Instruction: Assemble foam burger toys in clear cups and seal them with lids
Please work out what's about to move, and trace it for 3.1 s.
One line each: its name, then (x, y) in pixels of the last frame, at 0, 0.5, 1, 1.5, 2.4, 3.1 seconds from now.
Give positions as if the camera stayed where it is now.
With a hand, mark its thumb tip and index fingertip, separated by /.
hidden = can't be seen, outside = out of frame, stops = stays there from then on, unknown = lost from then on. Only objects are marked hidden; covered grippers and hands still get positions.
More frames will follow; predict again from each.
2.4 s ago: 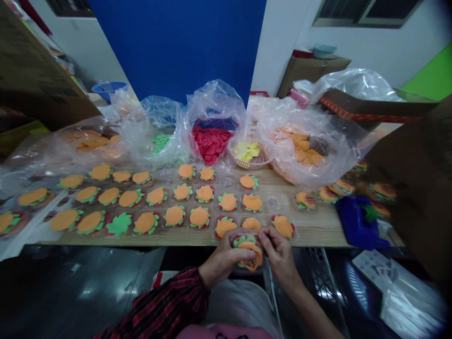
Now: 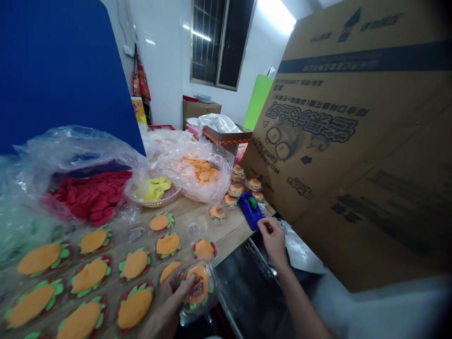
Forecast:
foam burger in clear cup: (197, 285) (187, 275) (177, 261) (175, 268) (204, 266) (228, 221)
left hand: (197, 273)/(200, 265) (186, 265)/(189, 259) (176, 256)/(176, 253) (171, 260)/(176, 255) (195, 271)/(198, 256) (194, 291)/(197, 292)
right hand: (257, 224)/(256, 227) (260, 214)/(260, 216) unknown

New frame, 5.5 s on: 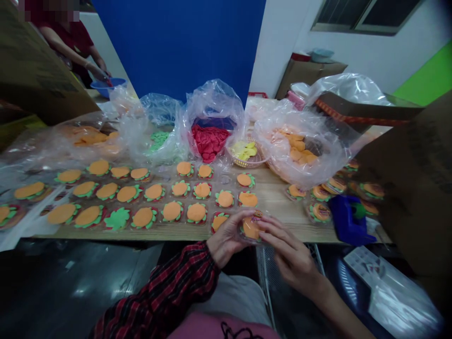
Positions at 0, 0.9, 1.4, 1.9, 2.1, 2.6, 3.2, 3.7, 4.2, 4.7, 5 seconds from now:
foam burger in clear cup: (251, 227) (249, 218) (262, 235) (264, 252) (263, 240) (267, 264) (264, 266) (261, 245) (258, 251) (262, 254) (256, 261)
left hand: (256, 211)/(259, 212) (258, 224)/(255, 215) (271, 249)/(270, 231) (271, 270)/(270, 246) (270, 249)/(261, 236) (271, 270)/(266, 260) (269, 269)/(260, 259) (273, 260)/(268, 235) (269, 258)/(263, 238) (266, 255)/(266, 246) (250, 247)/(260, 257)
right hand: (276, 249)/(260, 236) (261, 231)/(261, 235) (276, 225)/(277, 234) (261, 231)/(266, 238) (274, 224)/(276, 232) (259, 243)/(263, 249) (264, 240)/(267, 250) (273, 230)/(274, 240) (272, 236)/(270, 247) (281, 251)/(270, 241) (261, 284)/(248, 244)

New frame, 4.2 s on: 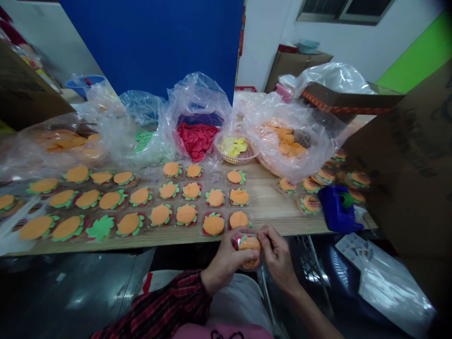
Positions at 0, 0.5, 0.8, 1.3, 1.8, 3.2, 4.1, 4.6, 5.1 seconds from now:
foam burger in clear cup: (248, 250) (249, 253) (244, 260) (226, 281) (224, 298) (235, 282) (257, 226) (257, 220) (253, 214)
left hand: (259, 256)/(254, 236) (255, 254)/(256, 243) (240, 246)/(251, 255) (226, 258)/(228, 263) (229, 285)/(225, 287) (241, 297)/(240, 274) (272, 226)/(266, 216) (244, 200)/(259, 206) (253, 204)/(250, 203)
right hand: (262, 233)/(260, 244) (270, 248)/(260, 238) (251, 285)/(237, 243) (226, 287)/(225, 272) (235, 286)/(236, 291) (240, 301)/(241, 274) (355, 231)/(359, 248) (354, 218)/(354, 220) (355, 228)/(358, 234)

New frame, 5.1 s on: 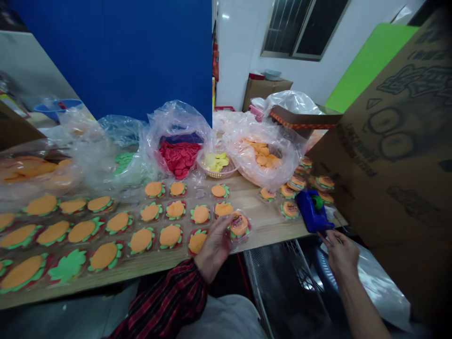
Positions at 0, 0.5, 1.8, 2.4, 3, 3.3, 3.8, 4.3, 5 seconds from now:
foam burger in clear cup: (239, 226) (233, 225) (236, 181) stops
foam burger in clear cup: (220, 191) (220, 191) (220, 191) (220, 191) (220, 191) (220, 191) (220, 189) (192, 217) (185, 233)
left hand: (235, 216)/(232, 216) (227, 213)/(228, 212) (227, 231)/(228, 234) (215, 247)/(218, 251) (200, 234)/(205, 237) (197, 232)/(203, 235) (198, 229)/(203, 234) (167, 209)/(185, 203) (175, 217)/(184, 215)
right hand: (326, 227)/(330, 232) (266, 235)/(265, 241) (249, 199)/(251, 201) (215, 198)/(213, 185) (210, 194)/(203, 185) (208, 185)/(207, 187) (209, 177)/(208, 178) (195, 197)/(201, 193) (188, 227)/(174, 224)

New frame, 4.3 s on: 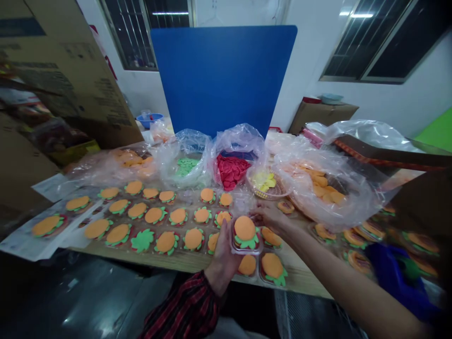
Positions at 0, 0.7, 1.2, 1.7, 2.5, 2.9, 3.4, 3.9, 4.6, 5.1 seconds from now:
foam burger in clear cup: (245, 233) (241, 247) (242, 248) (247, 247) (261, 254) (265, 261) (271, 274) (273, 278) (276, 309) (274, 291)
left hand: (228, 218)/(242, 217) (233, 228)/(243, 229) (234, 226)/(242, 229) unknown
right hand: (250, 213)/(256, 211) (250, 243)/(238, 235) (249, 244)/(238, 233) (268, 212)/(263, 208) (268, 235)/(273, 247) (274, 245)/(277, 254) (276, 254)/(280, 263) (281, 255)/(284, 265) (269, 277)/(276, 284) (285, 266)/(286, 275)

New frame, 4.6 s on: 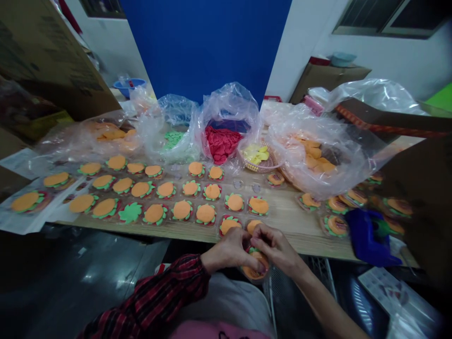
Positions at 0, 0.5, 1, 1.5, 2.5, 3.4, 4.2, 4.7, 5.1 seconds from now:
foam burger in clear cup: (255, 265) (255, 250) (252, 260) (245, 262) (229, 305) (257, 245) (268, 223) stops
left hand: (267, 272)/(254, 258) (266, 259)/(259, 242) (260, 272)/(258, 255) (243, 243)/(250, 249) (232, 295)/(230, 305) (254, 237)/(255, 230) (266, 216)/(266, 212) (268, 215)/(264, 208) (266, 214)/(261, 208)
right hand: (251, 239)/(257, 245) (267, 230)/(267, 237) (249, 238)/(256, 246) (252, 281)/(240, 243) (239, 300)/(238, 302) (358, 254)/(347, 258) (401, 263)/(403, 269) (306, 241)/(303, 247) (286, 230)/(284, 232)

